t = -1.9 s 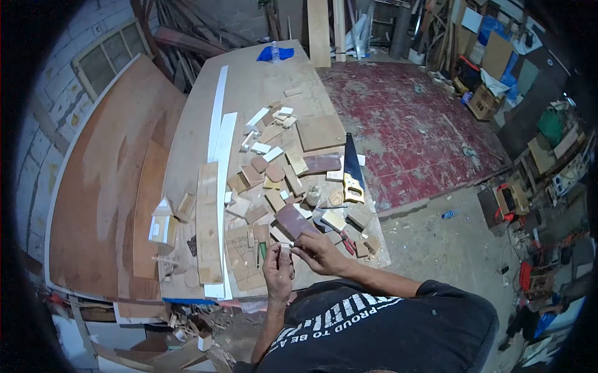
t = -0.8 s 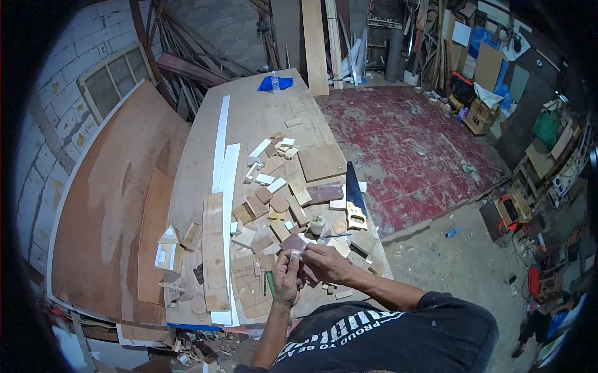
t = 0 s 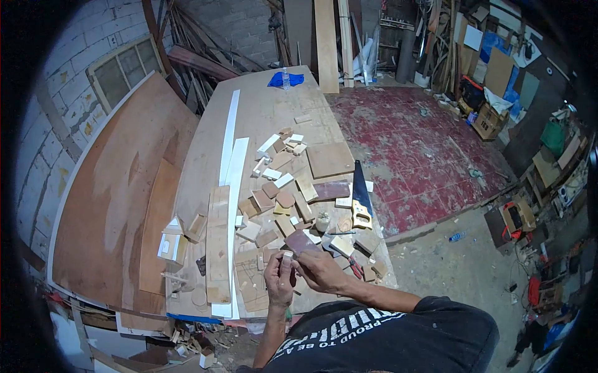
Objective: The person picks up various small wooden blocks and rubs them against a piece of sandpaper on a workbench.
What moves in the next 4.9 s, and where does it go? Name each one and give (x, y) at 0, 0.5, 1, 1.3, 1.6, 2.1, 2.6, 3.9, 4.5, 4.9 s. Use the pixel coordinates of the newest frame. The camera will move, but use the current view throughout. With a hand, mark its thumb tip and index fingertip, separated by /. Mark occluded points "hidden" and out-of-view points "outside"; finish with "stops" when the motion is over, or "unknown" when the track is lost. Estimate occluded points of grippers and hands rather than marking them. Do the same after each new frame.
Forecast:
small wooden block: (287, 258) (288, 259) (283, 254) (288, 245) (291, 246) (285, 245) (284, 244) (293, 270) (286, 259) (280, 254)
left hand: (286, 258)/(290, 254) (286, 259)/(294, 260) (281, 251)/(288, 254) (288, 244)/(294, 246) (293, 244)/(298, 245) (285, 242)/(293, 243) (289, 245)/(282, 232) (295, 269)/(298, 265) (288, 259)/(289, 254) (275, 251)/(279, 248)
right hand: (295, 266)/(303, 265) (300, 265)/(306, 263) (293, 258)/(297, 257) (295, 245)/(299, 246) (299, 246)/(305, 247) (297, 249)/(301, 249) (306, 238)/(307, 236) (302, 270)/(309, 273) (293, 257)/(302, 259) (310, 248)/(317, 252)

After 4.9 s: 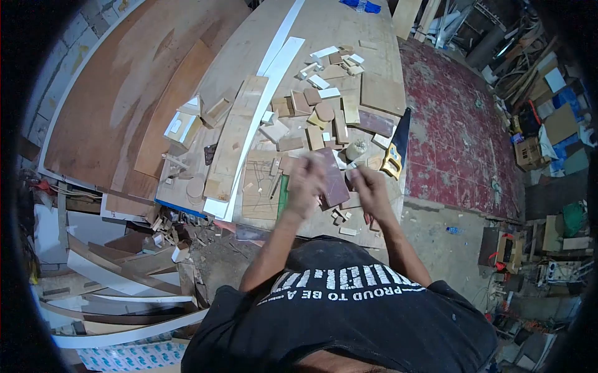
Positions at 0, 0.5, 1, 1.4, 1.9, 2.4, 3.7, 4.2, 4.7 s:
small wooden block: (315, 168) (319, 161) (326, 167) (327, 173) (326, 172) (331, 170) (320, 167) (321, 175) (314, 170)
left hand: (312, 162)/(315, 161) (323, 165)/(323, 149) (326, 174)/(330, 155) (327, 183)/(330, 165) (332, 176)/(332, 163) (334, 170)/(337, 165) (322, 166)/(325, 159) (322, 172)/(330, 168) (318, 166)/(323, 161)
right hand: (353, 174)/(358, 181) (342, 166)/(343, 163) (335, 178)/(339, 178) (337, 177)/(339, 178) (339, 179)/(341, 175) (342, 174)/(349, 173) (328, 165)/(330, 170) (330, 176)/(333, 184) (327, 179)/(328, 176)

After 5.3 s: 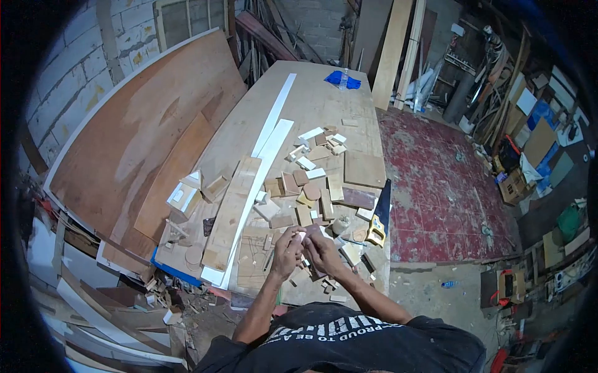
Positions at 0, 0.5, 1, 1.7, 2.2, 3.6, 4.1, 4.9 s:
small wooden block: (299, 239) (302, 245) (301, 240) (299, 242) (301, 248) (307, 249) stops
left hand: (299, 237)/(306, 235) (298, 240)/(304, 235) (299, 239)/(308, 237) (294, 243)/(304, 241) (299, 245)/(305, 238) (304, 245)/(313, 243) (306, 250)/(310, 247) (308, 249)/(314, 244)
right hand: (307, 246)/(310, 244) (308, 249)/(312, 248) (309, 245)/(313, 245) (306, 250)/(307, 245) (310, 257)/(310, 253) (315, 253)/(317, 254) (311, 256)/(312, 255) (314, 259)/(317, 256)

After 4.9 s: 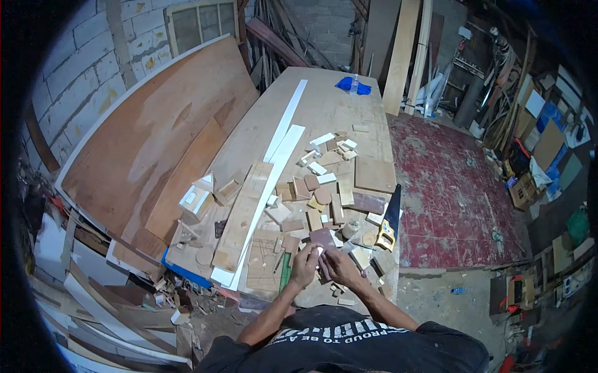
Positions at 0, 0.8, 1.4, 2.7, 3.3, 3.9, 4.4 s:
small wooden block: (318, 251) (317, 256) (312, 255) (313, 249) (317, 232) (327, 229) (327, 226)
thin small metal file: hidden hidden hidden hidden (325, 237) (337, 224) hidden
left hand: (317, 251)/(322, 246) (316, 253)/(323, 251) (312, 253)/(319, 248) (311, 246)/(319, 243) (321, 231)/(325, 223) (322, 219)/(331, 215) (330, 225)/(334, 220)
right hand: (323, 261)/(326, 258) (325, 265)/(322, 255) (323, 265)/(323, 263) (332, 255)/(332, 252) (332, 243)/(329, 239) (343, 230)/(342, 226) (340, 232)/(339, 231)

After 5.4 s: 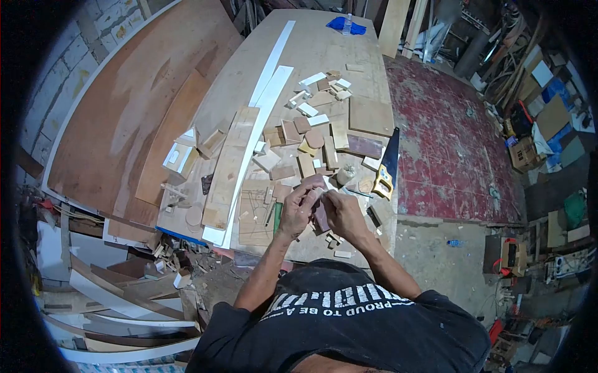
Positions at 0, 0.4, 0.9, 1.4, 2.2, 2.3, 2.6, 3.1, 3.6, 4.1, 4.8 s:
small wooden block: (315, 193) (302, 193) (291, 185) (294, 187) (310, 191) (311, 193) (308, 195) (311, 201) (222, 198) (294, 190) (298, 193)
thin small metal file: hidden hidden (320, 185) (311, 186) (318, 190) hidden hidden hidden hidden (306, 188) (310, 190)
left hand: (316, 191)/(323, 187) (307, 191)/(309, 186) (284, 174)/(298, 168) (288, 176)/(301, 171) (313, 190)/(316, 182) (311, 193)/(314, 185) (309, 195)/(313, 186) (309, 200)/(315, 193) (218, 187)/(220, 182) (301, 190)/(295, 174) (306, 194)/(301, 176)
right hand: (325, 201)/(326, 201) (324, 209)/(326, 210) (326, 191)/(325, 189) (318, 193)/(318, 188) (318, 196)/(322, 197) (319, 200)/(324, 204) (313, 204)/(319, 206) (318, 207)/(323, 210) (359, 219)/(361, 218) (316, 194)/(314, 188) (317, 199)/(316, 193)

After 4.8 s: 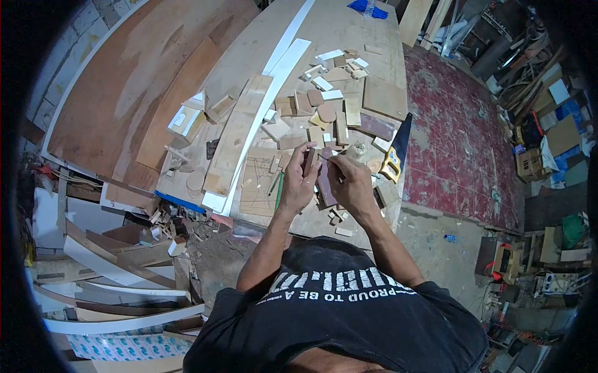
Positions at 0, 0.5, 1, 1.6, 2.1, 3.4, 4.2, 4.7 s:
small wooden block: (310, 160) (317, 160) (322, 158) (326, 163) (305, 160) (311, 164) (321, 168) (283, 168)
thin small metal file: (324, 158) (333, 158) (334, 164) (326, 162) (321, 161) (325, 166) (329, 166) (314, 167)
left hand: (319, 163)/(316, 144) (325, 163)/(324, 145) (319, 167)/(321, 144) (315, 174)/(328, 151) (309, 165)/(309, 143) (319, 167)/(317, 147) (313, 174)/(327, 153) (274, 160)/(284, 149)
right hand: (331, 167)/(331, 162) (338, 168)/(337, 163) (331, 168)/(336, 170) (329, 172)/(335, 171) (332, 173)/(334, 169) (332, 174)/(340, 180) (327, 175)/(333, 178) (322, 174)/(322, 171)

